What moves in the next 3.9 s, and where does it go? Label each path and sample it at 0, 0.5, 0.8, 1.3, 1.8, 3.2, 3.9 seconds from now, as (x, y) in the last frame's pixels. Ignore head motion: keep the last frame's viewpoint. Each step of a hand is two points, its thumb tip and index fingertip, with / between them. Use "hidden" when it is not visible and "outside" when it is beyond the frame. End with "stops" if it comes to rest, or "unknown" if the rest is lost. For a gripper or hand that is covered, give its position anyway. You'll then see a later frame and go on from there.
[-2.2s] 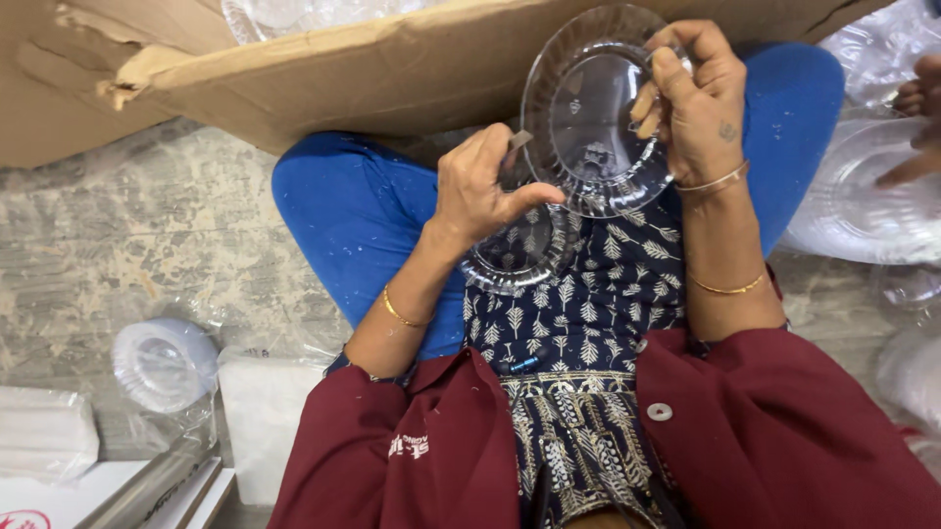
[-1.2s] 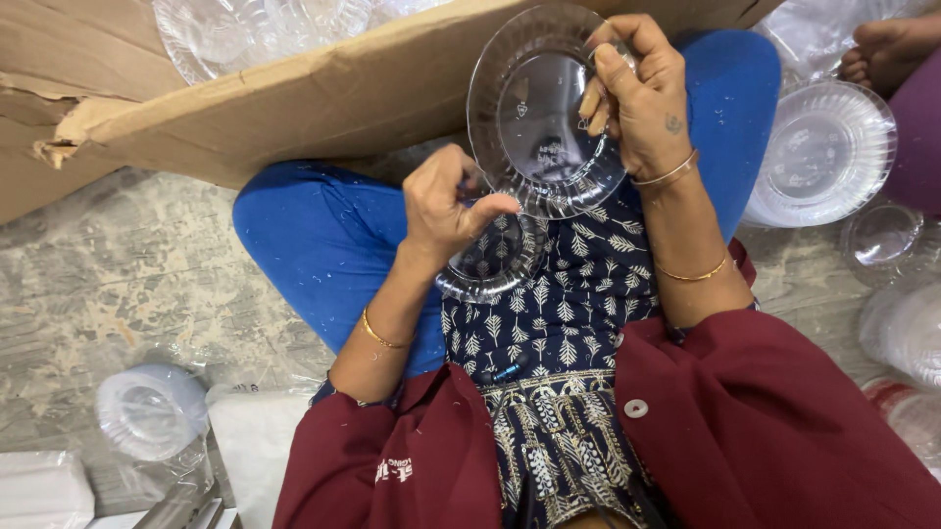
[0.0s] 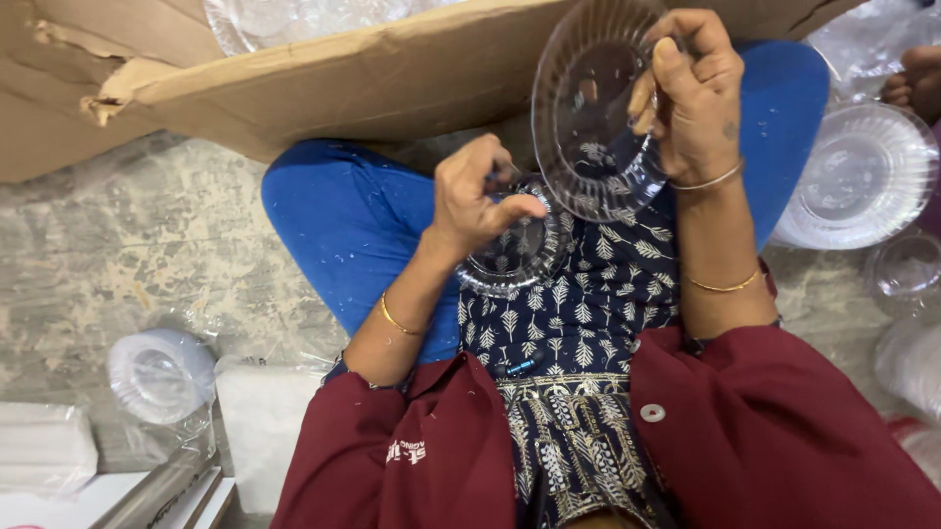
clear plastic plate: (606, 106) (592, 143) (582, 140) (595, 121) (598, 118) (601, 101) (612, 162)
small blue-handled blade: (501, 176) (497, 150) (482, 144) (494, 138) (507, 132) (516, 151) (514, 154)
left hand: (546, 214)/(500, 176) (541, 238)/(496, 161) (531, 234)/(489, 146) (546, 206)/(508, 190) (560, 215)/(499, 151) (566, 201)/(507, 170) (545, 253)/(510, 166)
right hand: (658, 43)/(655, 40) (619, 67)/(616, 67) (612, 61)/(606, 54) (635, 47)/(629, 39) (634, 42)/(628, 35) (650, 34)/(649, 27) (636, 82)/(631, 80)

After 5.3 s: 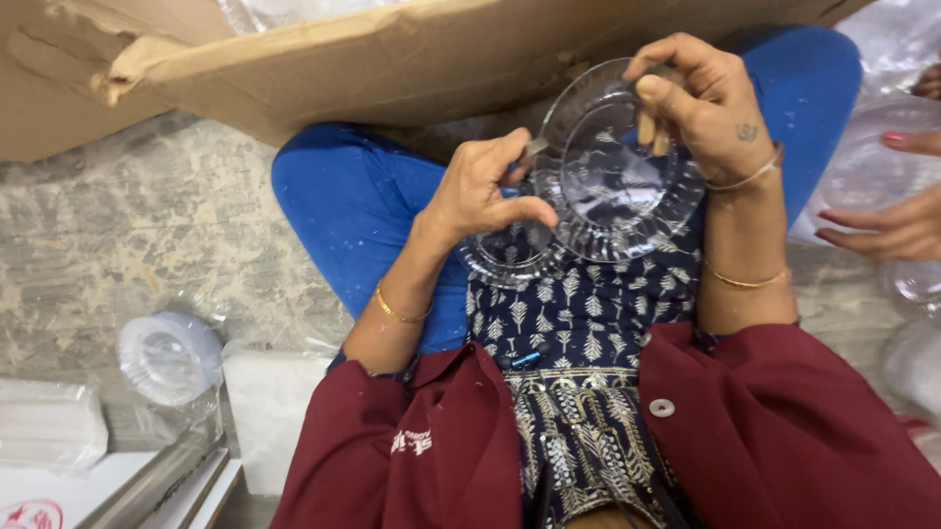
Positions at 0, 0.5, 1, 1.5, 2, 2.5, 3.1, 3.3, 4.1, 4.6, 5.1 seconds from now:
clear plastic plate: (619, 159) (611, 144) (616, 112) (619, 120) (621, 109) (612, 122) (610, 143) (615, 131) (607, 113) (585, 148) (597, 122)
small blue-handled blade: (528, 151) (511, 146) (520, 156) (527, 165) (529, 141) (489, 144) (513, 152) (527, 174) (498, 164) (471, 153) (476, 141)
left hand: (553, 225)/(513, 171) (550, 236)/(509, 157) (556, 199)/(524, 183) (571, 205)/(518, 168) (571, 196)/(514, 162) (549, 196)/(498, 138) (548, 225)/(502, 168) (555, 209)/(523, 183) (548, 184)/(504, 173) (507, 141)/(488, 156) (536, 207)/(492, 136)
right hand: (642, 82)/(635, 75) (641, 64)/(637, 65) (661, 37)/(656, 30) (666, 44)/(663, 36) (679, 34)/(677, 30) (661, 47)/(660, 43) (647, 60)/(641, 54) (656, 51)/(653, 43) (663, 40)/(662, 36) (625, 91)/(619, 78) (647, 63)/(643, 53)

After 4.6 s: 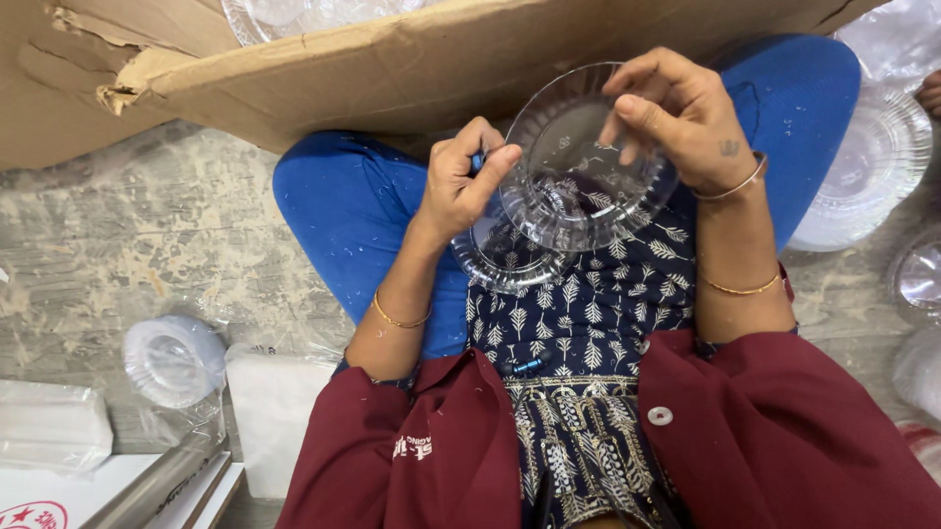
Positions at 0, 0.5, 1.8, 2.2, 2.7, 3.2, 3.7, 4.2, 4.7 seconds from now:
clear plastic plate: (588, 156) (599, 130) (610, 114) (599, 105) (564, 147) (580, 125) (599, 110) (597, 130) (596, 172)
small blue-handled blade: (478, 160) (482, 149) (516, 155) (517, 158) (457, 158) (469, 160) (484, 175) (458, 156) (502, 161)
left hand: (513, 149)/(494, 163) (541, 213)/(498, 144) (568, 218)/(506, 177) (569, 212)/(516, 170) (493, 142)/(489, 145) (500, 141)/(501, 111) (532, 158)/(493, 89) (516, 218)/(478, 127) (532, 264)/(497, 175)
right hand: (626, 101)/(621, 88) (648, 74)/(643, 65) (663, 58)/(665, 58) (665, 55)/(668, 55) (612, 113)/(606, 97) (638, 81)/(644, 63) (659, 67)/(682, 17) (646, 78)/(652, 31) (622, 114)/(611, 68)

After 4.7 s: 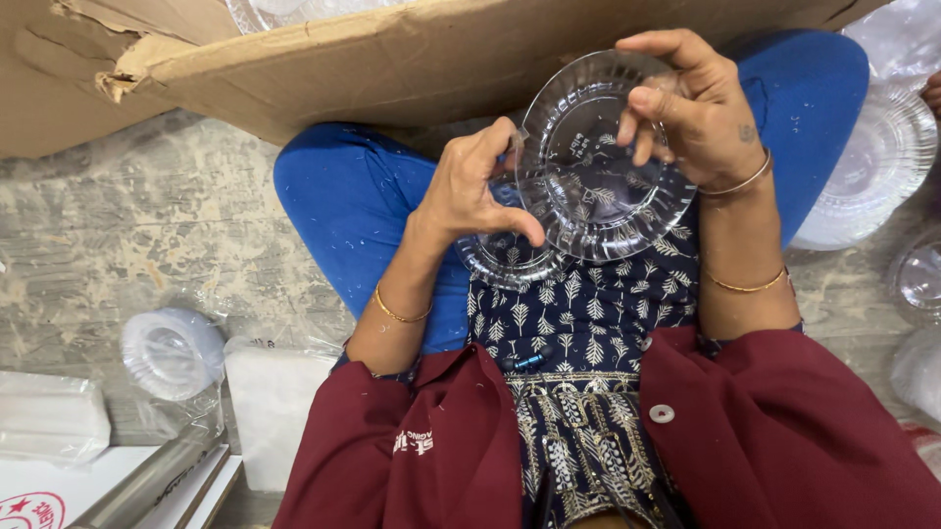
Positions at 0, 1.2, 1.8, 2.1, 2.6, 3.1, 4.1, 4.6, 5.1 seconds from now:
clear plastic plate: (607, 156) (612, 136) (614, 127) (612, 131) (618, 119) (606, 129) (606, 128) (607, 119) (606, 127)
small blue-handled blade: (513, 143) (492, 146) (502, 161) (516, 132) (531, 170) (513, 136) (509, 139) (502, 176) (512, 144)
left hand: (542, 248)/(507, 157) (549, 224)/(503, 142) (552, 216)/(504, 163) (559, 220)/(507, 152) (555, 198)/(528, 181) (559, 219)/(506, 154) (558, 227)/(506, 152) (553, 200)/(500, 177) (557, 220)/(499, 168)
right hand: (635, 95)/(625, 48) (649, 80)/(653, 38) (656, 71)/(661, 31) (648, 76)/(650, 29) (657, 66)/(665, 20) (645, 74)/(650, 29) (644, 75)/(648, 30) (651, 69)/(665, 27) (646, 76)/(655, 34)

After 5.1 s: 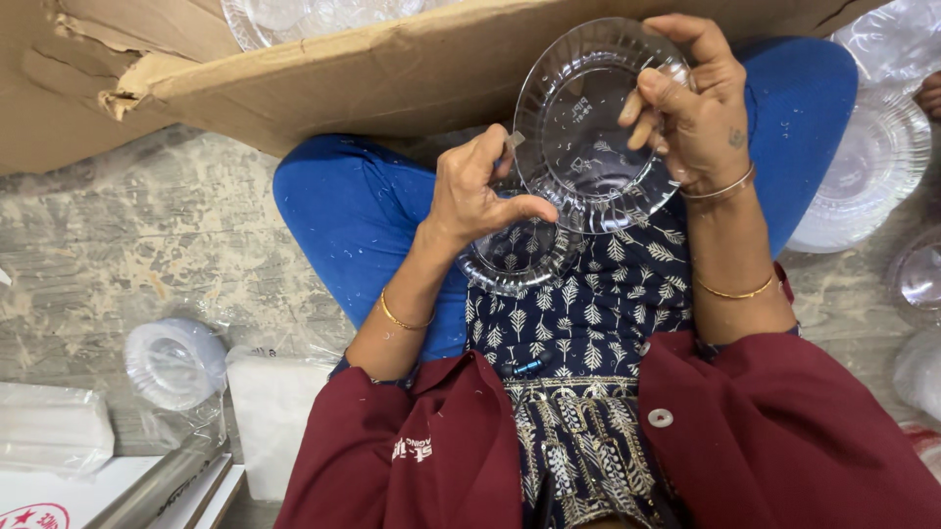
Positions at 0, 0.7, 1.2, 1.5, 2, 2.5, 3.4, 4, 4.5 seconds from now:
clear plastic plate: (604, 126) (605, 116) (607, 110) (603, 126) (608, 115) (618, 99) (637, 167) (857, 97) (810, 176)
small blue-handled blade: (510, 144) (512, 149) (515, 176) (490, 157) (501, 173) (477, 175) (435, 178) (439, 194) (443, 197)
left hand: (557, 220)/(497, 168) (571, 223)/(505, 165) (565, 213)/(511, 185) (555, 228)/(499, 149) (554, 217)/(500, 178) (569, 203)/(520, 190) (471, 155)/(452, 172) (475, 170)/(456, 189) (479, 176)/(458, 193)
right hand: (643, 75)/(652, 33) (648, 71)/(663, 29) (654, 66)/(673, 22) (645, 79)/(658, 38) (655, 69)/(672, 25) (674, 58)/(699, 15) (662, 204)/(679, 235) (905, 177)/outside (874, 209)/outside

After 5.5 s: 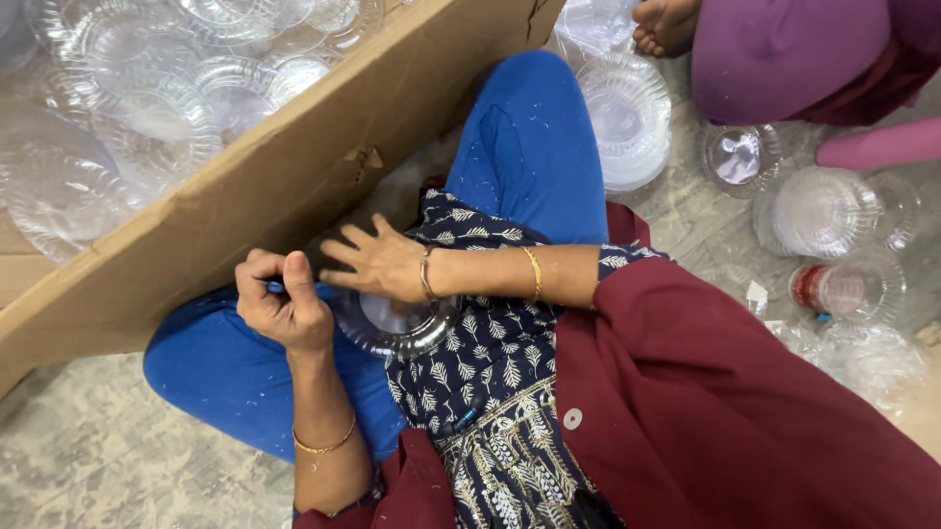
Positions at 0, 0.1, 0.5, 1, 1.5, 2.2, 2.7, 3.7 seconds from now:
clear plastic plate: (397, 298) (392, 287) (350, 210) (301, 132) (315, 123) (286, 63) (324, 77) (375, 79)
small blue-handled blade: (273, 285) (270, 274) (248, 238) (228, 246) (241, 238) (222, 231) (224, 230) (284, 229)
left hand: (294, 249)/(289, 271) (287, 240)/(283, 262) (272, 200)/(262, 226) (249, 199)/(228, 180) (264, 194)/(231, 155) (247, 191)/(174, 145) (251, 184)/(211, 139) (302, 180)/(274, 146)
right hand: (401, 311)/(322, 277) (397, 299)/(322, 260) (336, 201)/(339, 183) (346, 89)/(322, 88) (347, 92)/(317, 66) (341, 79)/(327, 82) (344, 72)/(324, 69) (347, 48)/(367, 66)

